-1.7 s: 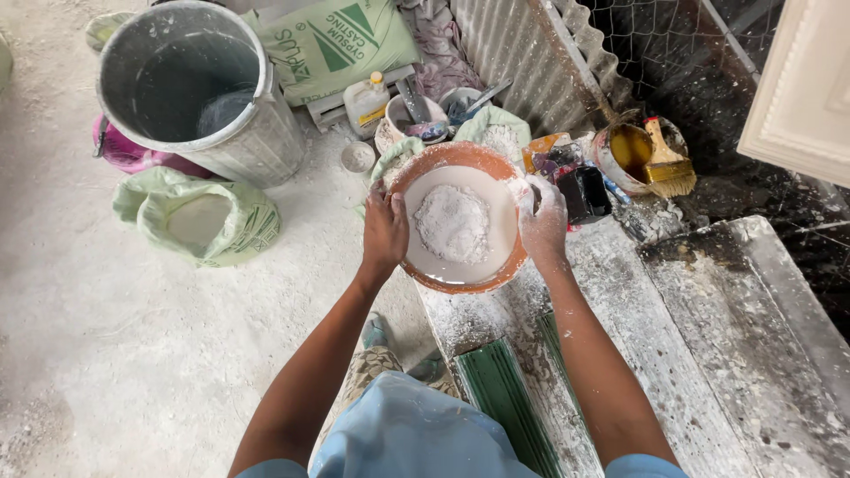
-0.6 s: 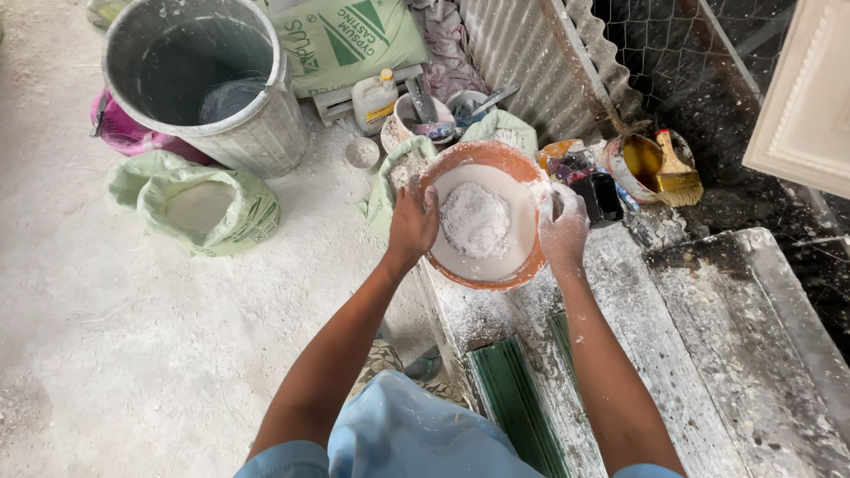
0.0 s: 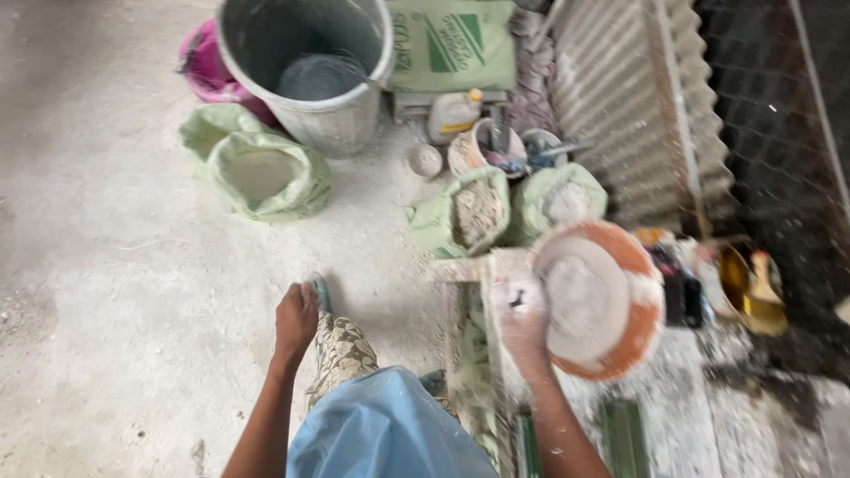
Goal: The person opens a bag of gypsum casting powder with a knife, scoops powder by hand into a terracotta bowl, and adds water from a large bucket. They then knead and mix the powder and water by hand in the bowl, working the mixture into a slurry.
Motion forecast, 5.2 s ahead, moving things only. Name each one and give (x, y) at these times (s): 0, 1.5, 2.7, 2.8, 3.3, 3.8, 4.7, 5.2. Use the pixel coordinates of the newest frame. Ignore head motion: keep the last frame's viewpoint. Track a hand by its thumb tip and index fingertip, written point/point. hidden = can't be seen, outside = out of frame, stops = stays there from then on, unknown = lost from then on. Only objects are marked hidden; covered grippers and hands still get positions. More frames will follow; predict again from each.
bunch of white fiber strands: (320, 78) (341, 132) (318, 48) (310, 44) (298, 50) (287, 42) (308, 52) (316, 65)
left hand: (309, 279)/(313, 294) (340, 103)/(319, 91) (283, 34)/(289, 35) (279, 27)/(285, 26) (282, 30)/(278, 15) (283, 15)/outside (280, 15)/(276, 3) (286, 32)/(281, 11)
right hand: (498, 286)/(507, 294) (411, 117)/(408, 111) (374, 96)/(373, 94) (375, 100)/(375, 98) (379, 110)/(380, 105) (379, 107)/(381, 103) (376, 97)/(375, 94) (377, 99)/(375, 95)

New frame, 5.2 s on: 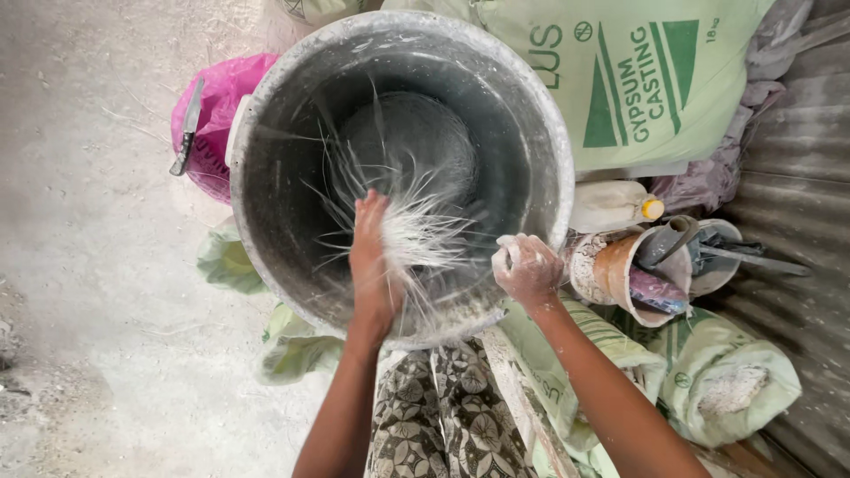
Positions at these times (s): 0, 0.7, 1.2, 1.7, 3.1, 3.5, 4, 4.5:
bunch of white fiber strands: (414, 232) (409, 173) (409, 173) (428, 174) (416, 235) (405, 272) (391, 260) (406, 245)
left hand: (370, 231)/(361, 193) (399, 187)/(382, 158) (442, 182)/(416, 156) (416, 201)/(402, 182) (383, 257)/(386, 232) (403, 260)/(387, 225) (391, 264)/(371, 215) (389, 272)/(382, 225)
right hand: (504, 249)/(501, 244) (508, 261)/(501, 253) (557, 333)/(548, 318) (502, 257)/(498, 253) (488, 243)/(491, 241) stops

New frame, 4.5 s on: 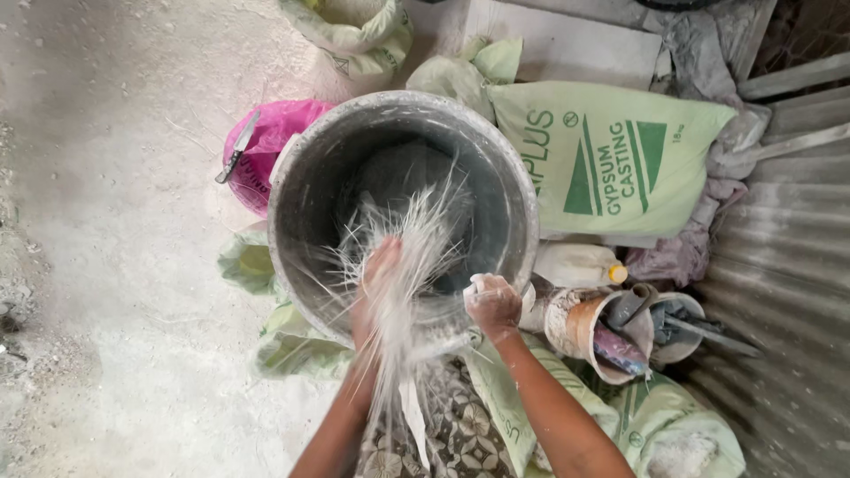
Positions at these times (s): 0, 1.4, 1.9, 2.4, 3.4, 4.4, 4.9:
bunch of white fiber strands: (402, 272) (426, 227) (424, 211) stops
left hand: (384, 284)/(385, 249) (409, 255)/(406, 207) (412, 242)/(399, 171) (360, 462)/(365, 448) outside outside outside
right hand: (473, 284)/(475, 281) (523, 332)/(518, 326) (599, 366)/(593, 352) outside outside outside outside

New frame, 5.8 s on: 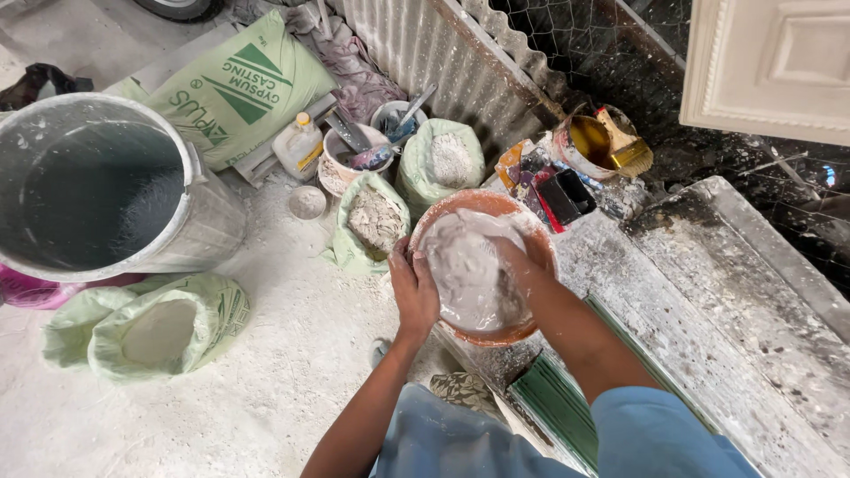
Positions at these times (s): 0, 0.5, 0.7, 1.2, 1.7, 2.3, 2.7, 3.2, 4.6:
right hand: (446, 235)/(450, 240) (441, 258)/(447, 259) (432, 270)/(441, 268) (447, 263)/(442, 269) (463, 279)/(461, 284) (449, 258)/(449, 263) (445, 278)/(442, 283) (444, 260)/(445, 264) (455, 257)/(457, 261)

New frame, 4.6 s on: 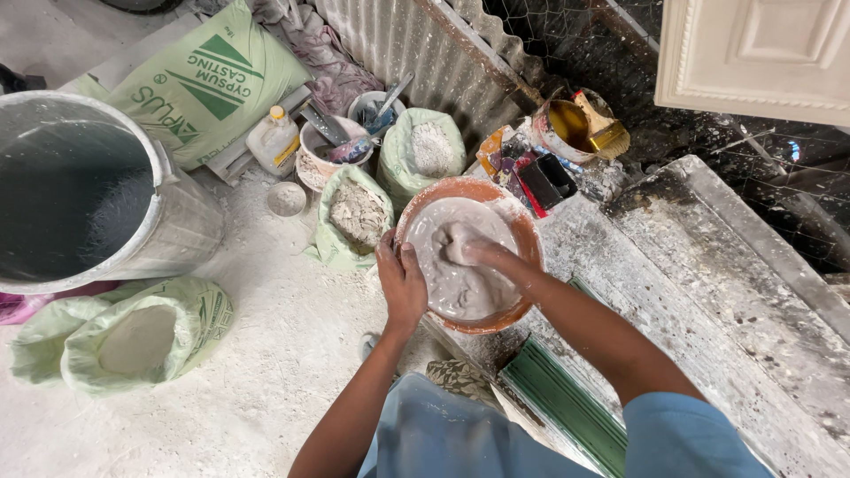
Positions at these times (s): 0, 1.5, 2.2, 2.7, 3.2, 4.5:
right hand: (439, 246)/(441, 251) (452, 272)/(445, 273) (440, 263)/(445, 249) (445, 273)/(445, 275) (443, 272)/(445, 272) (422, 249)/(428, 246)

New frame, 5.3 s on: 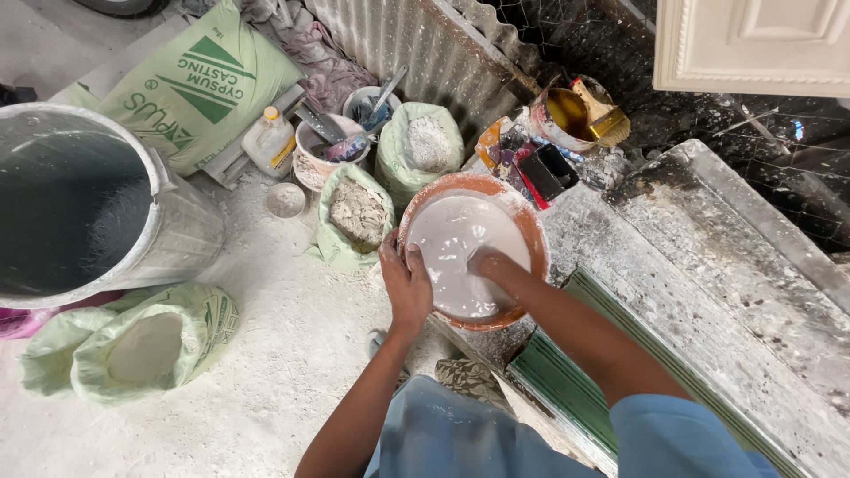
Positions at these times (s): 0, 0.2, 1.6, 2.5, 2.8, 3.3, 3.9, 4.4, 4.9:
left hand: (411, 245)/(398, 230) (411, 245)/(397, 231) (411, 244)/(385, 233) (442, 299)/(404, 290) (420, 244)/(373, 222) (437, 294)/(410, 288) (450, 323)/(407, 310) (430, 252)/(389, 232) (415, 253)/(374, 233)
right hand: (468, 268)/(451, 247) (461, 278)/(447, 259) (445, 271)/(444, 264) (429, 277)/(436, 271) (439, 283)/(435, 270) (460, 291)/(452, 268) (446, 271)/(444, 264) (444, 294)/(447, 291) (426, 265)/(432, 266)

